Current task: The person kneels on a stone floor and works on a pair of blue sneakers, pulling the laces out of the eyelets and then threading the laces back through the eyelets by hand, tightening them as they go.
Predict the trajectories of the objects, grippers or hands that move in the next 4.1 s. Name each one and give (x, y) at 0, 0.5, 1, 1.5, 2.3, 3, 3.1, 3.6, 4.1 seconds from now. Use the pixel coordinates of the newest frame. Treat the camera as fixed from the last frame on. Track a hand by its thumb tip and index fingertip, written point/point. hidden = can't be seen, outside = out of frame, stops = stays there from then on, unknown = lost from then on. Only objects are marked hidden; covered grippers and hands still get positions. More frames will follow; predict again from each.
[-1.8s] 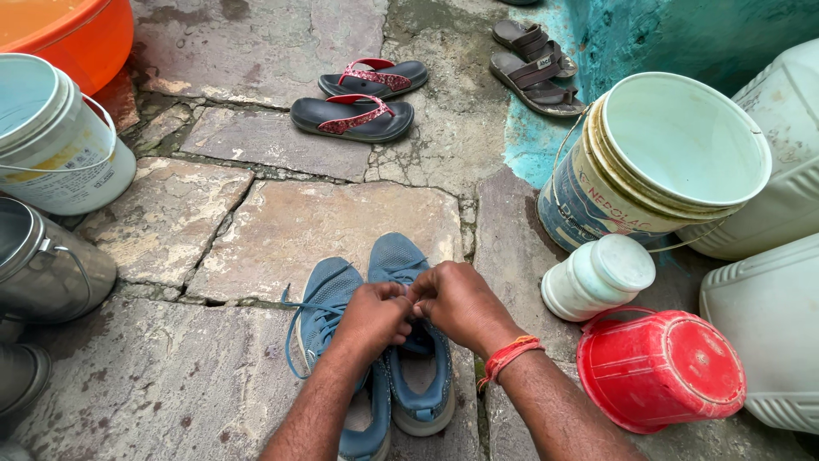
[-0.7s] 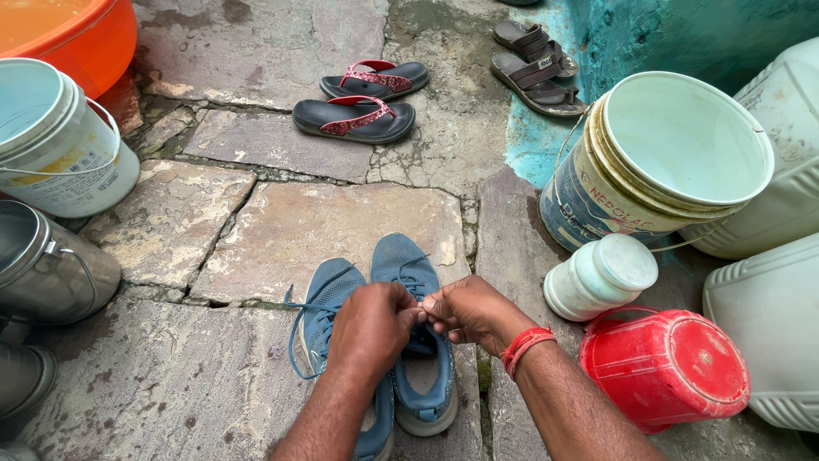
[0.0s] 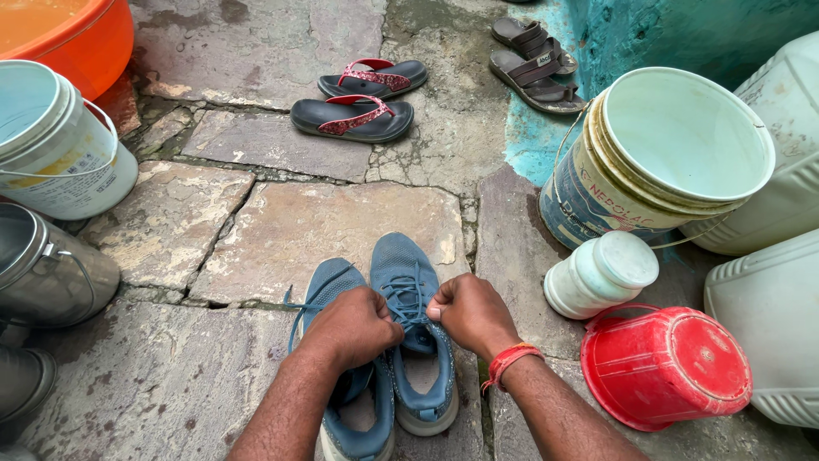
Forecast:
blue sneaker: (343, 359) (343, 359) (343, 359) (341, 354) (362, 346) (360, 355) (359, 357) (355, 365) (353, 364)
left hand: (395, 340)/(383, 337) (390, 341)/(380, 334) (395, 332)/(381, 329) (333, 396)/(323, 321) (354, 351)/(340, 323) (358, 343)/(337, 329) (356, 345)/(335, 328) (351, 363)/(333, 359) (336, 287)/(347, 287)
right hand: (430, 312)/(434, 311) (433, 311)/(437, 311) (426, 304)/(429, 304) (349, 376)/(336, 311) (386, 361)/(388, 294) (377, 337)/(395, 317) (375, 332)/(396, 321) (382, 310)/(388, 315) (361, 291)/(354, 290)

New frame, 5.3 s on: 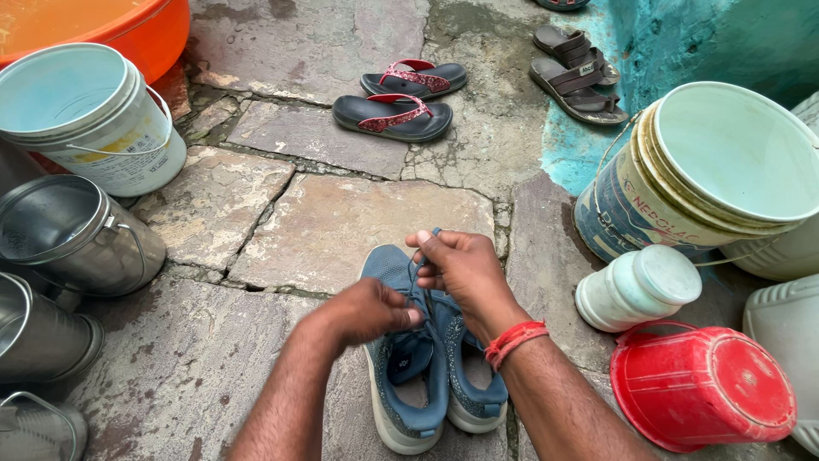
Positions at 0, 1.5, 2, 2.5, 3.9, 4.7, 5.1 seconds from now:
left hand: (413, 316)/(412, 316) (415, 297)/(420, 303) (401, 288)/(401, 302) (413, 320)/(406, 299) (416, 301)/(415, 304) (424, 333)/(422, 322) (427, 348)/(423, 326)
right hand: (422, 238)/(409, 246) (421, 311)/(425, 291) (419, 308)/(407, 301) (415, 314)/(420, 318) (446, 324)/(452, 321) (448, 322)/(448, 322) (446, 324)/(444, 318)

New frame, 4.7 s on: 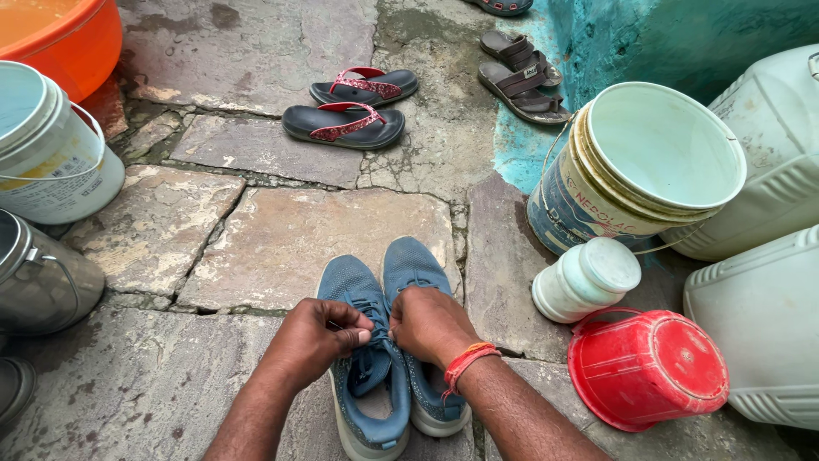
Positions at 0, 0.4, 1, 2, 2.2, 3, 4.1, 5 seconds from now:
blue sneaker: (363, 356) (361, 354) (365, 363) (356, 365) (357, 348) (363, 323) (360, 348) (366, 344)
left hand: (373, 345)/(370, 333) (377, 359)/(372, 337) (364, 341)/(357, 336) (348, 318)/(344, 316) (349, 300)/(346, 296) (373, 312)/(359, 293) (358, 309)/(363, 296) (333, 287)/(327, 269)
right hand: (397, 331)/(398, 330) (395, 333)/(394, 327) (390, 338)/(393, 331) (379, 347)/(374, 323) (383, 326)/(381, 308) (383, 308)/(385, 295) (373, 304)/(383, 317) (384, 292)/(388, 295)

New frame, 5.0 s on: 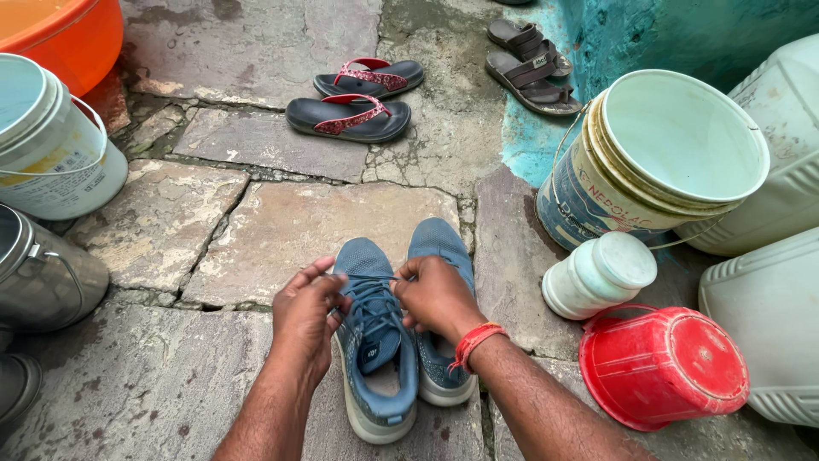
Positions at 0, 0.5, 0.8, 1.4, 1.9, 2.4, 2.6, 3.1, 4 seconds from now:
left hand: (340, 280)/(333, 263) (314, 280)/(315, 272) (291, 260)/(303, 257) (304, 212)/(314, 202) (334, 223)/(322, 218) (367, 291)/(375, 287) (372, 300)/(365, 284) (377, 306)/(378, 304) (352, 285)/(359, 299)
right hand: (392, 286)/(395, 288) (408, 269)/(404, 279) (403, 265)/(397, 276) (379, 258)/(365, 266) (369, 250)/(351, 261) (388, 235)/(382, 238) (380, 225)/(382, 238) (313, 280)/(297, 239) (370, 315)/(366, 302)

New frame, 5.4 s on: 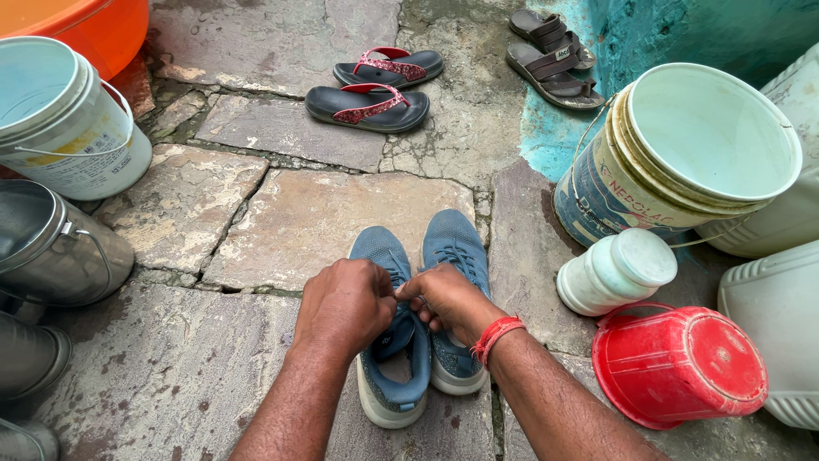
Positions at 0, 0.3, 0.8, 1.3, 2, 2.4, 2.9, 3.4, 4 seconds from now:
left hand: (384, 303)/(390, 297) (387, 295)/(383, 292) (359, 301)/(366, 313) (377, 283)/(386, 291) (391, 303)/(391, 294) (400, 301)/(404, 303) (388, 297)/(397, 299) (384, 296)/(385, 287) (393, 308)/(369, 272)
right hand: (402, 292)/(407, 303) (407, 288)/(409, 301) (401, 313)/(407, 311) (406, 307)/(414, 310) (403, 290)/(402, 283) (376, 273)/(367, 270) (388, 296)/(394, 294) (396, 304)/(397, 298) (393, 298)/(397, 302)

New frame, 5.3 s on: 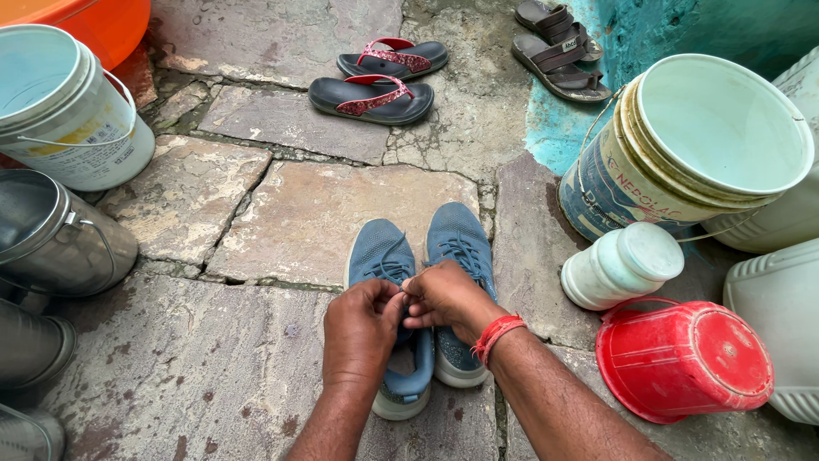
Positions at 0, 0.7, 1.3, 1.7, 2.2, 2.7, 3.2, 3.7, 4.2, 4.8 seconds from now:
blue sneaker: (459, 295) (459, 295) (459, 295) (459, 295) (459, 295) (459, 295) (459, 295) (456, 291) (442, 303) (441, 309)
left hand: (403, 298)/(397, 299) (400, 291)/(391, 295) (373, 307)/(373, 303) (369, 318)/(372, 301) (369, 311)/(373, 291) (365, 318)/(372, 298) (366, 295)/(359, 296) (439, 316)/(427, 288) (427, 319)/(396, 299) (418, 325)/(387, 281)
right hand: (407, 282)/(405, 297) (401, 291)/(398, 301) (410, 294)/(411, 292) (412, 296)/(413, 292) (411, 296)/(415, 287) (412, 298)/(417, 286) (409, 292)/(411, 284) (455, 291)/(444, 252) (449, 295)/(429, 265) (425, 296)/(441, 256)

